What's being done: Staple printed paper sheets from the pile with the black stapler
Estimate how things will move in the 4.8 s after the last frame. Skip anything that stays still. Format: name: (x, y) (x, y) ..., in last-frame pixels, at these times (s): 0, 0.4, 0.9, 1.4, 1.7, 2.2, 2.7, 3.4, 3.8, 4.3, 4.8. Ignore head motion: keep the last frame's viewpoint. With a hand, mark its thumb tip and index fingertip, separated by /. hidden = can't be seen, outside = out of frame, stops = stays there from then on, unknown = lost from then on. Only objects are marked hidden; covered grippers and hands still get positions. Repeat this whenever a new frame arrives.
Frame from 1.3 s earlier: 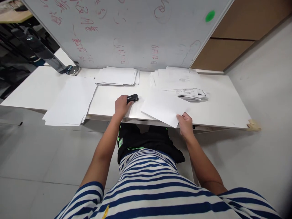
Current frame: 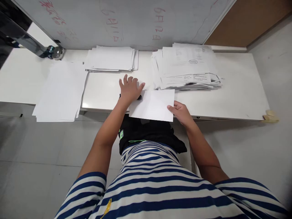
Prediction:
black stapler: (137, 97) (137, 98) (132, 99) (128, 94) (127, 93) (123, 96) (127, 92) (129, 90) (129, 91) (122, 90) (105, 109)
set of white paper sheets: (153, 105) (152, 104) (156, 102) (169, 92) (143, 72) (111, 57) stops
set of sheets with printed text: hidden hidden hidden hidden hidden hidden hidden (177, 69) (173, 68) (164, 68) (154, 90)
left hand: (143, 84)/(140, 81) (145, 84)/(139, 80) (137, 95)/(133, 87) (130, 94)/(126, 91) (130, 93)/(126, 90) (131, 95)/(125, 91) (130, 94)/(124, 90) (129, 93)/(123, 90) (130, 93)/(124, 90) (125, 91)/(119, 86) (134, 88)/(131, 85)
right hand: (167, 105)/(165, 103) (167, 105)/(165, 103) (172, 100)/(170, 100) (187, 90)/(186, 89) (162, 71)/(163, 76) (127, 56)/(136, 48) (167, 76)/(174, 66) (175, 71)/(172, 69) (178, 70)/(174, 69) (180, 71)/(173, 73) (182, 76)/(172, 77)

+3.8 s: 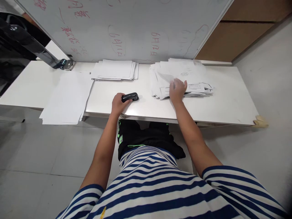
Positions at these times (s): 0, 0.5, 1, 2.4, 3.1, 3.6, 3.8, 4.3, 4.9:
black stapler: (130, 97) (124, 96) (110, 107) (110, 107) (110, 107) (127, 98) (128, 101) (128, 101) (132, 100)
set of sheets with printed text: (169, 79) (160, 79) (151, 96) (148, 91) (149, 89) (159, 104) (157, 106) (144, 105) (147, 105)
left hand: (130, 100)/(125, 97) (127, 98)/(121, 94) (134, 94)/(131, 92) (143, 96)/(143, 93) (148, 100)/(147, 94) (128, 99)/(125, 95) (130, 102)/(128, 97) (131, 103)/(129, 97) (137, 102)/(135, 97)
right hand: (173, 81)/(170, 80) (172, 81)/(168, 82) (172, 85)/(166, 86) (155, 99)/(159, 96) (158, 108)/(158, 102) (172, 111)/(170, 107) (170, 110)/(169, 107) (158, 107)/(155, 103) (160, 105)/(157, 102)

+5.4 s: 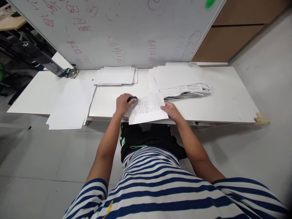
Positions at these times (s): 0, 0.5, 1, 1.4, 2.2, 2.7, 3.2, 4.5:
black stapler: (131, 99) (134, 99) (121, 102) (122, 102) (128, 100) stops
set of sheets with printed text: (147, 108) (147, 108) (147, 106) (148, 107) (154, 106) (160, 98) (121, 79) (121, 75)
left hand: (135, 98)/(133, 98) (135, 89)/(134, 94) (137, 85)/(134, 87) (139, 87)/(136, 86) (130, 102)/(128, 99) stops
right hand: (159, 106)/(157, 105) (159, 107)/(156, 104) (159, 107)/(156, 104) (159, 106)/(157, 105) (167, 103)/(165, 101) (176, 99)/(174, 97) (133, 77)/(134, 80) (164, 91)/(167, 84)

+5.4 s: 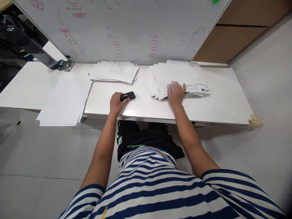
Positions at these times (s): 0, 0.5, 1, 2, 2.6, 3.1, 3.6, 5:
black stapler: (127, 96) (127, 96) (127, 96) (120, 98) (120, 98) (120, 98) (120, 98) (126, 99)
set of white paper sheets: (173, 78) (174, 77) (173, 78) (151, 91) (156, 91) (155, 94) (152, 101) (151, 105)
left hand: (128, 99)/(124, 96) (128, 99)/(124, 96) (128, 99)/(124, 96) (134, 103)/(133, 101) (134, 100)/(134, 99) (133, 99)/(136, 95) (137, 105)/(137, 102) (126, 101)/(123, 97)
right hand: (170, 86)/(167, 85) (167, 87)/(165, 87) (167, 86)/(165, 88) (185, 93)/(182, 85) (170, 95)/(171, 83) (170, 95)/(171, 89) (162, 104)/(164, 101) (160, 107)/(161, 103)

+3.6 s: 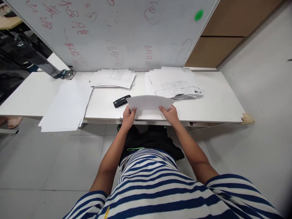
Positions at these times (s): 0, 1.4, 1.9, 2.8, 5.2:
black stapler: (122, 101) (125, 102) (126, 103) (130, 104) (127, 105)
set of white paper sheets: (150, 103) (149, 107) stops
left hand: (136, 107)/(136, 105) (125, 105)/(122, 101) (127, 106)/(124, 102) (131, 90)/(129, 89) (130, 110)/(132, 101)
right hand: (159, 106)/(161, 103) (157, 108)/(158, 105) (158, 108)/(158, 105) (154, 108)/(154, 106) (155, 107)/(155, 106)

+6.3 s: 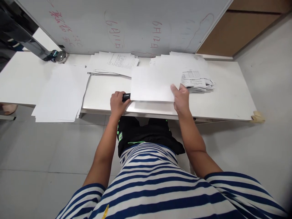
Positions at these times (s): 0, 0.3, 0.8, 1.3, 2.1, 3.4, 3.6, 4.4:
black stapler: (126, 97) (128, 97) (128, 97) (128, 97) (127, 96) (120, 99) stops
set of white paper sheets: (156, 83) (127, 62) (113, 62) stops
set of white paper sheets: hidden hidden hidden (177, 70) (172, 70) (143, 90) (145, 100) (151, 96)
left hand: (130, 99)/(126, 95) (130, 99)/(125, 94) (129, 99)/(125, 95) (129, 98)/(124, 94) (129, 98)/(125, 94) (131, 98)/(118, 85) (125, 95)/(125, 95) (151, 112)/(148, 108)
right hand: (171, 84)/(168, 83) (140, 56)/(140, 61) (149, 74)/(152, 63) (168, 81)/(171, 76) (177, 80)/(175, 74) (156, 79)/(162, 85) (152, 82)/(152, 78) (161, 89)/(155, 84)

